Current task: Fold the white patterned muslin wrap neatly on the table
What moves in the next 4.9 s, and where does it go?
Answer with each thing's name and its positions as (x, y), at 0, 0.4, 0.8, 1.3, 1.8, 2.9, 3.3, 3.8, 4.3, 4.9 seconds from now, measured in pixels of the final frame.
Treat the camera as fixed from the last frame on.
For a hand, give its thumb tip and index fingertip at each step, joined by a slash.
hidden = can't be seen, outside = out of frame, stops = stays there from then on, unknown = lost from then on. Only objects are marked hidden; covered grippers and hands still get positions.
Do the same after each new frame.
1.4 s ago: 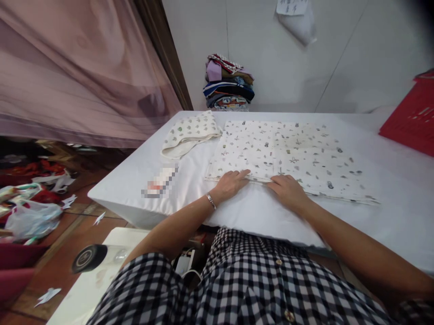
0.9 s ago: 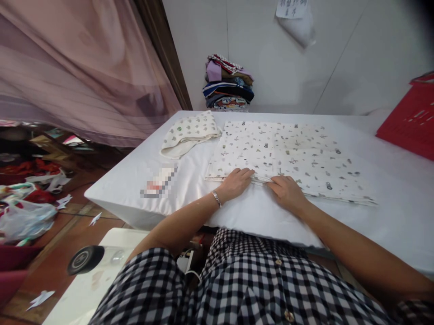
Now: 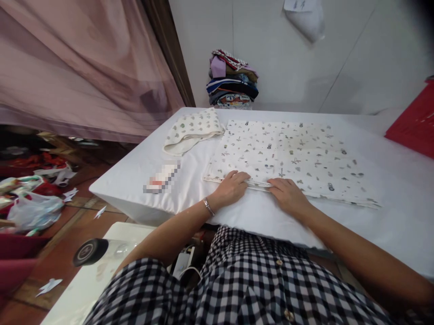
left hand: (245, 187)/(244, 190) (245, 187)/(246, 189) (246, 189)/(245, 192) (245, 189)/(245, 192) (250, 192)/(250, 191) (253, 187)/(253, 189) (253, 192)/(252, 193) (250, 192)/(248, 194) (238, 190)/(240, 192) (236, 191)/(239, 191)
right hand: (274, 190)/(269, 192) (274, 191)/(268, 189) (280, 194)/(276, 196) (278, 197)/(274, 198) (268, 194)/(263, 195) (268, 193)/(264, 189) (271, 192)/(264, 185) (261, 192)/(258, 191) (259, 191)/(254, 187) (250, 191)/(249, 193)

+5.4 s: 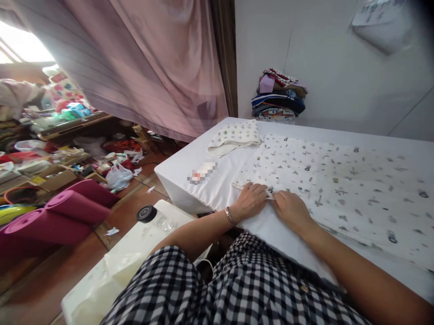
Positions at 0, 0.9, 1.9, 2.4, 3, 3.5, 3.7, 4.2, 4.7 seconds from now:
white patterned muslin wrap: (332, 181) (327, 181) (313, 169) (307, 169) (305, 168) (306, 168) (307, 169) (312, 169) (319, 166)
left hand: (265, 199)/(265, 198) (254, 193)/(265, 189) (271, 194)/(271, 193) (270, 195)/(271, 193) (270, 196)/(272, 194) (271, 196)/(272, 194) (271, 197)/(272, 194) (273, 194)/(271, 192) (273, 185)/(275, 184)
right hand: (274, 200)/(275, 203) (269, 200)/(266, 197) (432, 270)/(414, 254) outside outside outside outside outside outside

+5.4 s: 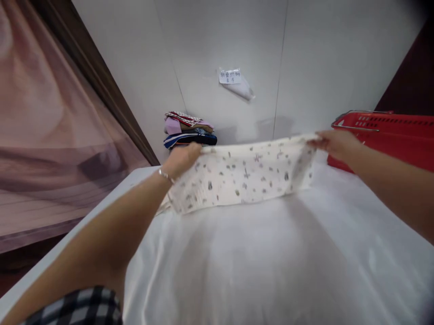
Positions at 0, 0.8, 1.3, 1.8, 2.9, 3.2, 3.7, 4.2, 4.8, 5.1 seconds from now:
white patterned muslin wrap: (244, 175) (254, 192) (263, 205) (261, 209) (260, 219) (256, 216) (253, 216) (251, 216) (249, 216) (248, 216)
left hand: (196, 155)/(195, 153) (216, 229)/(220, 231) (222, 259)/(226, 262) (220, 272)/(229, 258) (165, 288)/(168, 288) (167, 295)/(173, 295) (170, 294)/(173, 289) (180, 286)/(177, 275) (177, 283)/(173, 276) (176, 284)/(172, 279)
right hand: (319, 133)/(316, 136) (341, 208)/(338, 207) unknown

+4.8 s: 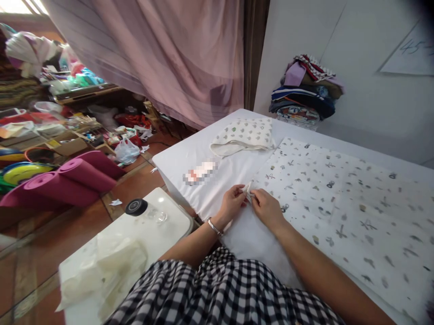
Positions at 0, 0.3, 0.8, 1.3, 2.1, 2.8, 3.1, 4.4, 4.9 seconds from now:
white patterned muslin wrap: (343, 202) (343, 201) (343, 202) (343, 201) (342, 200) (345, 205) (344, 210) (312, 191) (310, 189)
left hand: (248, 193)/(246, 187) (249, 193)/(245, 188) (250, 193)/(248, 188) (249, 191)/(246, 190) (246, 194)/(243, 183) (241, 192)/(241, 184) (237, 193)/(238, 184) unknown
right hand: (254, 196)/(250, 195) (251, 198)/(250, 198) (254, 195)/(252, 196) (248, 199)/(251, 200) (249, 197)/(250, 202) (248, 202)/(244, 196) (254, 215)/(247, 208) outside outside

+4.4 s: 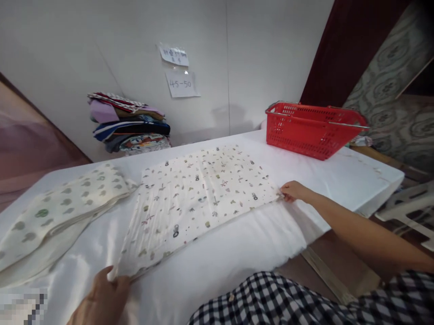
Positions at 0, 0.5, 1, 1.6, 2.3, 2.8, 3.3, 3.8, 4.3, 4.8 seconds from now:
right hand: (279, 192)/(281, 194) (275, 190)/(280, 192) (279, 192)/(284, 195) (245, 198)/(240, 198) (219, 190)/(216, 184) (211, 176)/(209, 171) (209, 163)/(210, 160) (192, 164)/(193, 160) (177, 166)/(178, 163) (212, 156)/(214, 152)

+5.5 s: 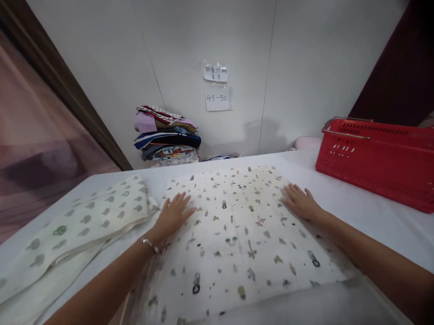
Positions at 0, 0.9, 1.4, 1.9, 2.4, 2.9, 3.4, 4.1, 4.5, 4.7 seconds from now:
white patterned muslin wrap: (235, 222) (235, 222) (237, 219) (236, 220) (245, 232) (249, 235) stops
left hand: (190, 208)/(189, 197) (177, 249)/(175, 229) (151, 287)/(144, 268) unknown
right hand: (282, 198)/(283, 188) (321, 222)/(316, 212) unknown

